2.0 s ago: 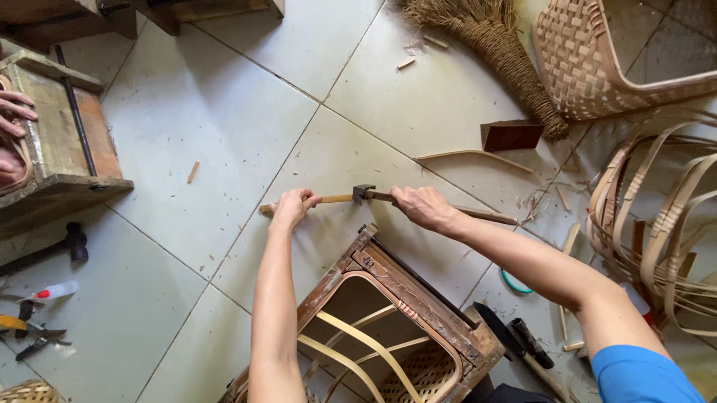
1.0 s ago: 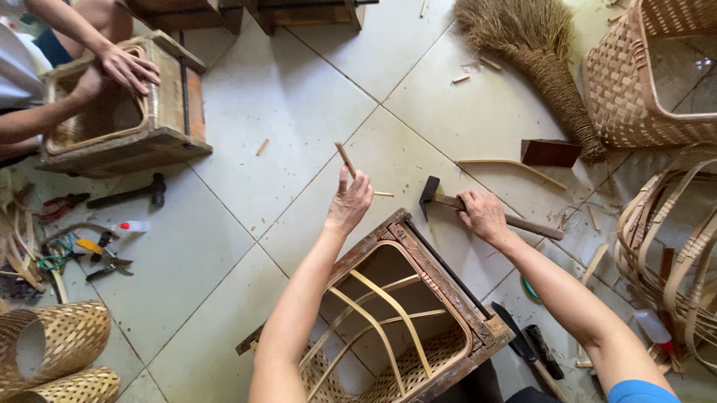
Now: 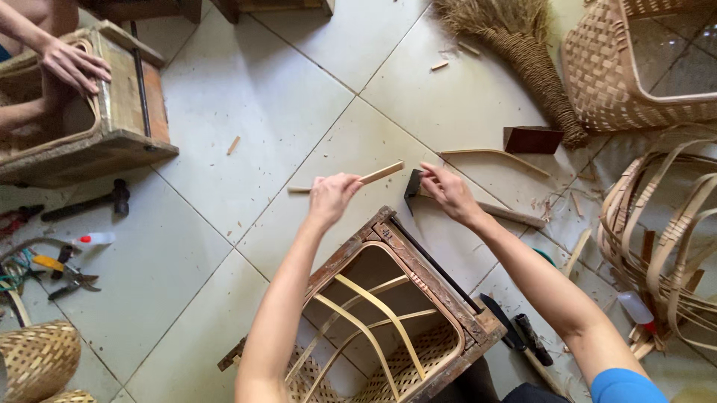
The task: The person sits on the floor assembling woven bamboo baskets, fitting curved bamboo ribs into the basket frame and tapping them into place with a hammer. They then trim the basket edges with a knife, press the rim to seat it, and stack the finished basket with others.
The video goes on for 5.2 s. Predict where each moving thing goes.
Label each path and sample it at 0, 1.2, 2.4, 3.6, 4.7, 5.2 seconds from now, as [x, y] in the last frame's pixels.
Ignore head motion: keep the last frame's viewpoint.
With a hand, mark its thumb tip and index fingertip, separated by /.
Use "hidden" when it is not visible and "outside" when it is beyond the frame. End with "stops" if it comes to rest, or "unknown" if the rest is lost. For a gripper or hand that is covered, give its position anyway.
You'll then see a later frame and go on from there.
wooden-handled hammer: [468, 206] [418, 191] [422, 187] [421, 194] [457, 205] [457, 205]
orange-tan bamboo strip: [347, 184] [332, 175] [330, 178] [332, 180] [304, 336] outside
left hand: [363, 182]/[361, 178] [342, 175]/[334, 177] [342, 179]/[333, 182] [342, 180]/[332, 183] [314, 339]/[327, 324] outside
right hand: [423, 182]/[423, 164] [393, 186]/[393, 179] [393, 181]/[397, 175] [397, 185]/[399, 178] [370, 315]/[363, 313] [290, 356]/[291, 355]

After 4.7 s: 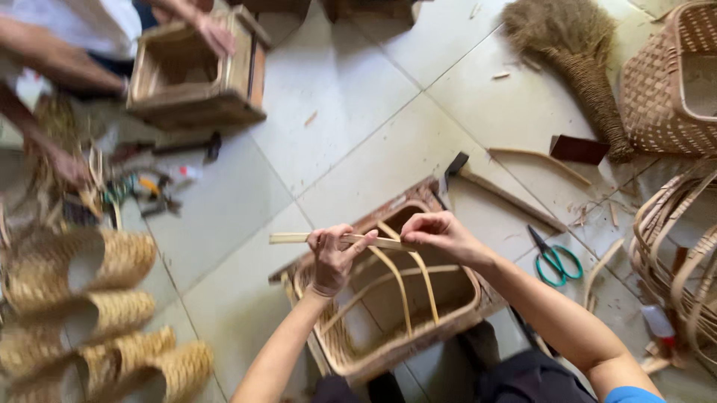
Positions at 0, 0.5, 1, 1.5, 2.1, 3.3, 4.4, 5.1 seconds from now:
orange-tan bamboo strip: [353, 238] [387, 290] [386, 306] [390, 291] [406, 285] [406, 286] [388, 280] [376, 286]
left hand: [359, 245]/[372, 231] [385, 342]/[365, 323] [403, 371]/[388, 346] [399, 367]/[387, 346] [393, 351]/[374, 329] [342, 241]/[341, 238] [316, 249]/[320, 246] [319, 263]/[316, 256]
right hand: [406, 233]/[401, 234] [342, 242]/[341, 247] [311, 256]/[318, 250] [342, 239]/[347, 243] [360, 243]/[367, 248] [361, 245]/[363, 245] [337, 244]/[322, 231] [497, 151]/[496, 127]

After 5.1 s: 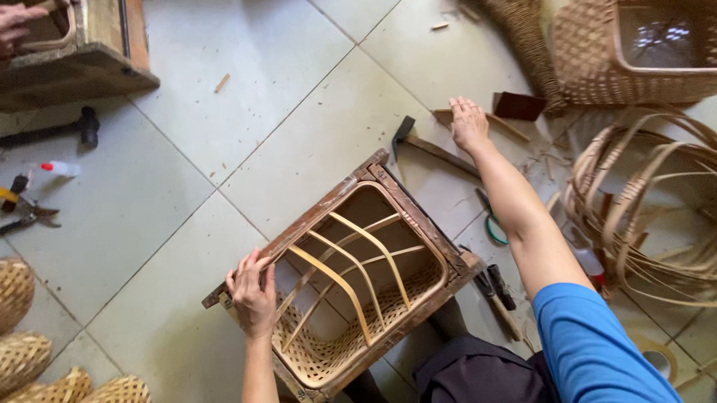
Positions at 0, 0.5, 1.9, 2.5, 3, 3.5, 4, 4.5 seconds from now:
wooden-handled hammer: [445, 156] [445, 156] [445, 156] [445, 156] [445, 156] [448, 159] [345, 205] [279, 270]
pale curved bamboo strip: [484, 115] [392, 93] [353, 289] [349, 288] [334, 303] [324, 284] stops
left hand: [271, 265]/[266, 258] [276, 259]/[271, 254] [275, 253]/[272, 252] [273, 255]/[271, 250] [263, 269]/[271, 252] [244, 284]/[196, 292] [245, 294]/[230, 278] [249, 290]/[251, 279]
right hand: [448, 116]/[447, 91] [389, 98]/[383, 97] [304, 254]/[306, 252] [298, 274]/[300, 253] [286, 282]/[269, 266] [446, 165]/[449, 147] [372, 212]/[353, 199] [316, 265]/[278, 248]

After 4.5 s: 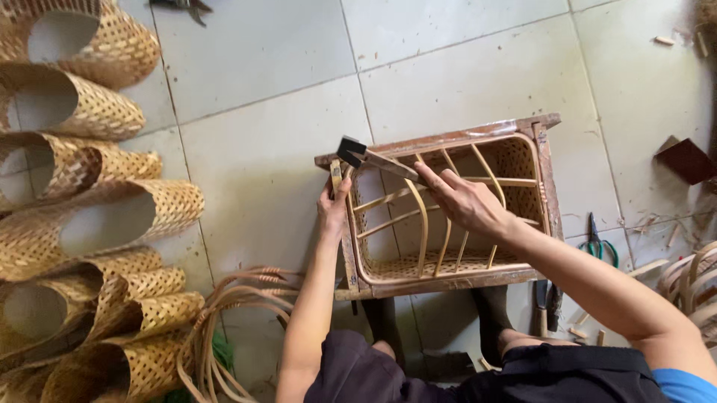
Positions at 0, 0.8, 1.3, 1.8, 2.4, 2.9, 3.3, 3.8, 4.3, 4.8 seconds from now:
wooden-handled hammer: [412, 176] [501, 183] [581, 201] [586, 275] [543, 316] [454, 292] [409, 259] [416, 192] [610, 163] [607, 196]
left hand: [346, 182]/[342, 177] [347, 194]/[342, 188] [354, 254]/[332, 248] [356, 268]/[348, 258] [359, 265]/[349, 251] [326, 249]/[340, 241] [335, 247]/[344, 242] [359, 253]/[345, 237] [330, 225]/[341, 223] [334, 239]/[333, 216]
right hand: [436, 194]/[423, 158] [515, 206]/[508, 171] [579, 226]/[589, 196] [593, 315]/[608, 290] [562, 373]/[550, 351] [486, 306]/[458, 280] [435, 272]/[413, 243] [436, 207]/[424, 177] [598, 198]/[614, 183] [593, 206]/[610, 192]

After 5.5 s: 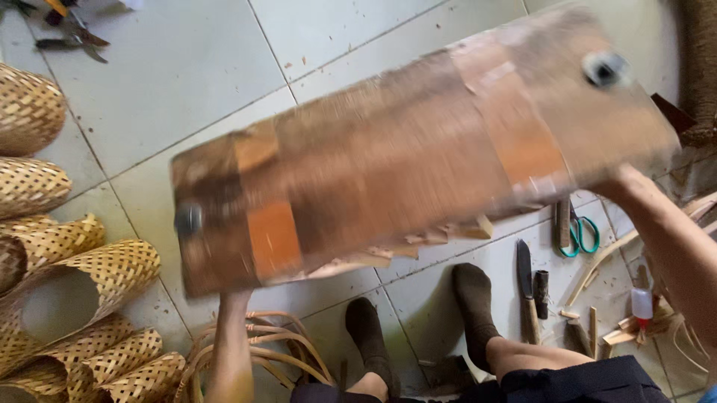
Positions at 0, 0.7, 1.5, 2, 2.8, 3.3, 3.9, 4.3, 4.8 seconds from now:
wooden-handled hammer: [563, 218] [563, 218] [625, 202] [489, 258] [389, 260] [337, 228] [407, 203] [573, 100] [590, 172]
woven basket in wooden mold frame: [414, 157] [398, 213] stops
left hand: [254, 247]/[250, 232] [287, 253]/[294, 242] [305, 236]/[274, 224] [306, 234]/[274, 221] [303, 228]/[276, 218] [303, 222]/[276, 214] [303, 221]/[278, 212] [281, 231]/[277, 216] [374, 168]/[370, 152]
right hand: [544, 170]/[545, 154] [517, 174]/[510, 158] [698, 158]/[685, 177] [489, 275]/[486, 271] [370, 263]/[372, 265] [329, 219]/[327, 217] [429, 229]/[413, 209] [559, 85]/[565, 87] [528, 113]/[539, 100]

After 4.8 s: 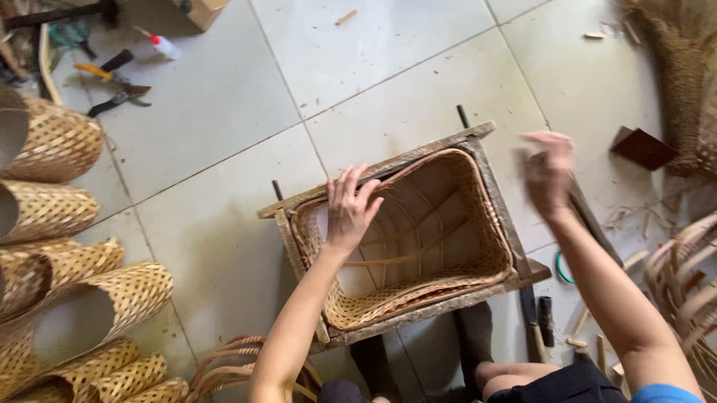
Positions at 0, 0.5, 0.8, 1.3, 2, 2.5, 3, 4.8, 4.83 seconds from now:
woven basket in wooden mold frame: [401, 241] [401, 241] [401, 241] [401, 241] [401, 241] [401, 241] [396, 241] [371, 227] [372, 226]
left hand: [378, 197]/[374, 183] [377, 195]/[370, 186] [378, 197]/[373, 186] [375, 190]/[369, 172] [415, 174]/[385, 159] [330, 210]/[301, 187] [303, 283]/[303, 269] [381, 230]/[360, 203] [409, 250]/[397, 219]
right hand: [518, 148]/[526, 136] [413, 177]/[404, 175] [705, 43]/[674, 40] [496, 179]/[489, 174] [488, 189]/[488, 176] [487, 200]/[488, 184] [489, 205]/[487, 185] [492, 238]/[482, 229] [493, 239]/[482, 231]

